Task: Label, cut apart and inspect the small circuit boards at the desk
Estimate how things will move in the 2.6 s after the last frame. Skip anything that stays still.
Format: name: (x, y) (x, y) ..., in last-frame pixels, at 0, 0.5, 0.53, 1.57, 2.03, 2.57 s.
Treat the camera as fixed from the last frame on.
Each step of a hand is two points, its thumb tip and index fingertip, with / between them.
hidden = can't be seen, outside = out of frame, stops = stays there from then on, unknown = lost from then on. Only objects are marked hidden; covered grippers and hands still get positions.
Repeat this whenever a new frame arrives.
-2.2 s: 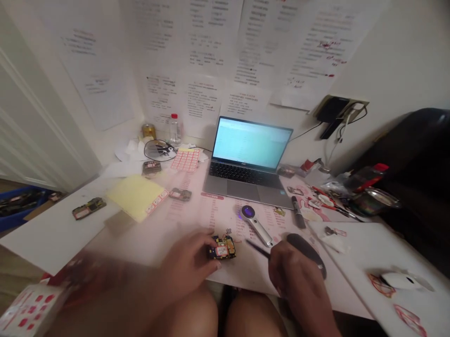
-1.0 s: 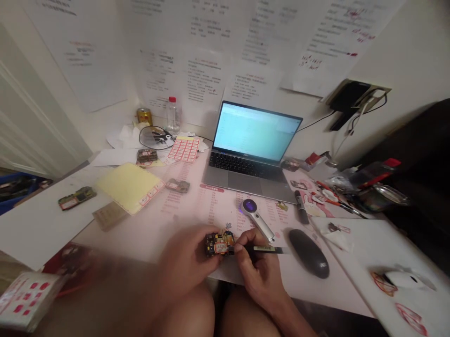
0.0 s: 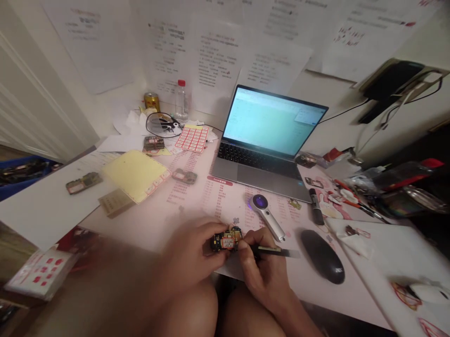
dark circuit board with copper patches and label: (227, 240) (226, 240) (227, 240) (229, 240) (223, 236) (218, 230)
black pen: (267, 250) (267, 248) (268, 248) (284, 254) (239, 241) (230, 229)
left hand: (219, 248)/(233, 238) (219, 247)/(233, 237) (219, 247)/(233, 237) (219, 248)/(230, 229) (192, 209)/(201, 202) (218, 239)/(213, 208)
right hand: (242, 240)/(243, 249) (244, 240)/(245, 251) (245, 241)/(246, 251) (258, 240)/(259, 250) (234, 257)/(224, 229) (229, 251)/(223, 227)

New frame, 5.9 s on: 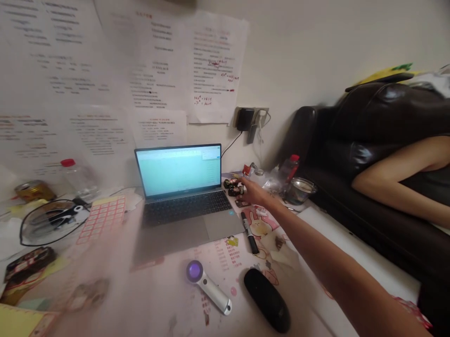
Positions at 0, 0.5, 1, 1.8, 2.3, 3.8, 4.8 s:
silver handheld magnifier with purple light: (207, 286) (207, 286) (207, 286) (207, 286) (207, 286) (212, 288) outside
green circuit board with shiny shields and label: (88, 294) (88, 294) (88, 294) (91, 308) outside outside outside
right hand: (235, 192)/(235, 184) (237, 190)/(239, 185) (255, 200)/(255, 197) outside outside (212, 307)/(214, 288) outside

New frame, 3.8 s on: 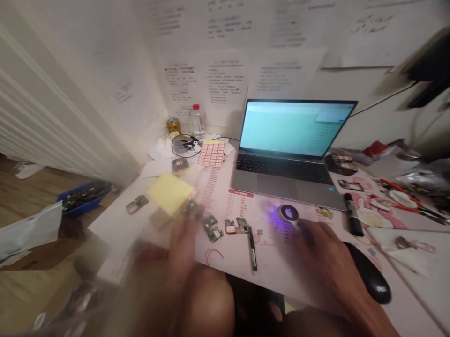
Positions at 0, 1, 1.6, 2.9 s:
silver handheld magnifier with purple light: (295, 222) (271, 234) (262, 241) (289, 233)
green circuit board with shiny shields and label: (193, 209) (222, 232) (223, 232) (232, 229)
left hand: (198, 214)/(198, 205) (227, 241)/(225, 217) (232, 241)/(227, 216) (228, 236)/(222, 215)
right hand: (297, 231)/(295, 224) (273, 243)/(267, 234) (268, 252)/(260, 237) (288, 234)/(284, 235)

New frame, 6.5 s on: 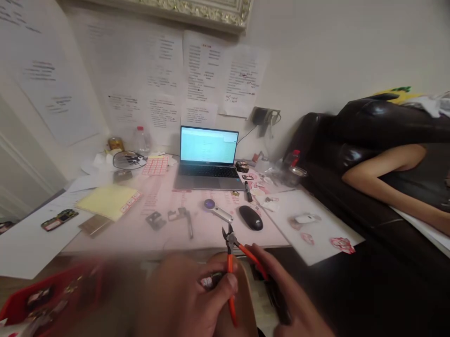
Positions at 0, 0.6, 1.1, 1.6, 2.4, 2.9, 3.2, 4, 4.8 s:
orange-handled cutting pliers: (236, 249) hidden hidden hidden (219, 271) (214, 270) (214, 272) (215, 273) (206, 282)
green circuit board with shiny shields and label: (212, 279) (195, 253) (187, 248) (198, 259) (186, 252) (187, 250) (189, 250) (191, 253) (182, 257)
left hand: (235, 277)/(231, 271) (186, 231)/(199, 231) (175, 230)/(180, 237) (190, 242)/(192, 239) (191, 236)/(190, 230) (191, 236)/(189, 233) (192, 237)/(191, 235) (194, 234)/(193, 234) (176, 236)/(183, 240)

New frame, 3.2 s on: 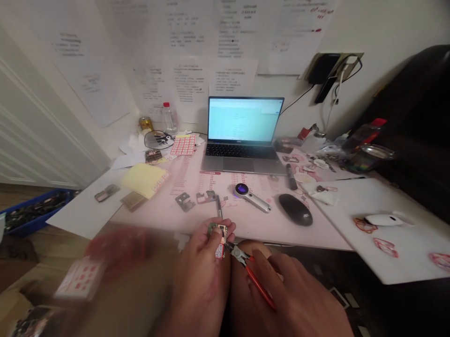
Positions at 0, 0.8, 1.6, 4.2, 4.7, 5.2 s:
orange-handled cutting pliers: (247, 264) (248, 265) (237, 272) (249, 276) (247, 272) (245, 272)
green circuit board with shiny shields and label: (219, 239) (221, 242) (211, 245) hidden (221, 239) (221, 239)
left hand: (223, 225)/(221, 221) (225, 223)/(223, 221) (205, 222)/(212, 226) unknown
right hand: (257, 279)/(247, 262) (260, 282)/(250, 274) (241, 284)/(239, 264) (258, 288)/(248, 275) (253, 282)/(245, 272) (250, 286)/(243, 279)

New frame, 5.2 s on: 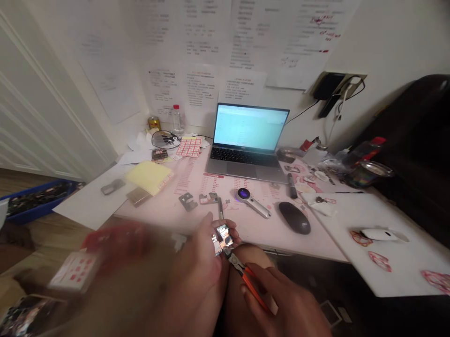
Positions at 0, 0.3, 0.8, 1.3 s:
orange-handled cutting pliers: (245, 271) (251, 279) (262, 276) (253, 263)
left hand: (213, 214)/(232, 224) (224, 216)/(241, 235) (221, 208)/(243, 232) (223, 208)/(247, 231)
right hand: (248, 284)/(242, 278) (247, 290)/(252, 308) (264, 293)/(256, 273) (269, 269)/(255, 252)

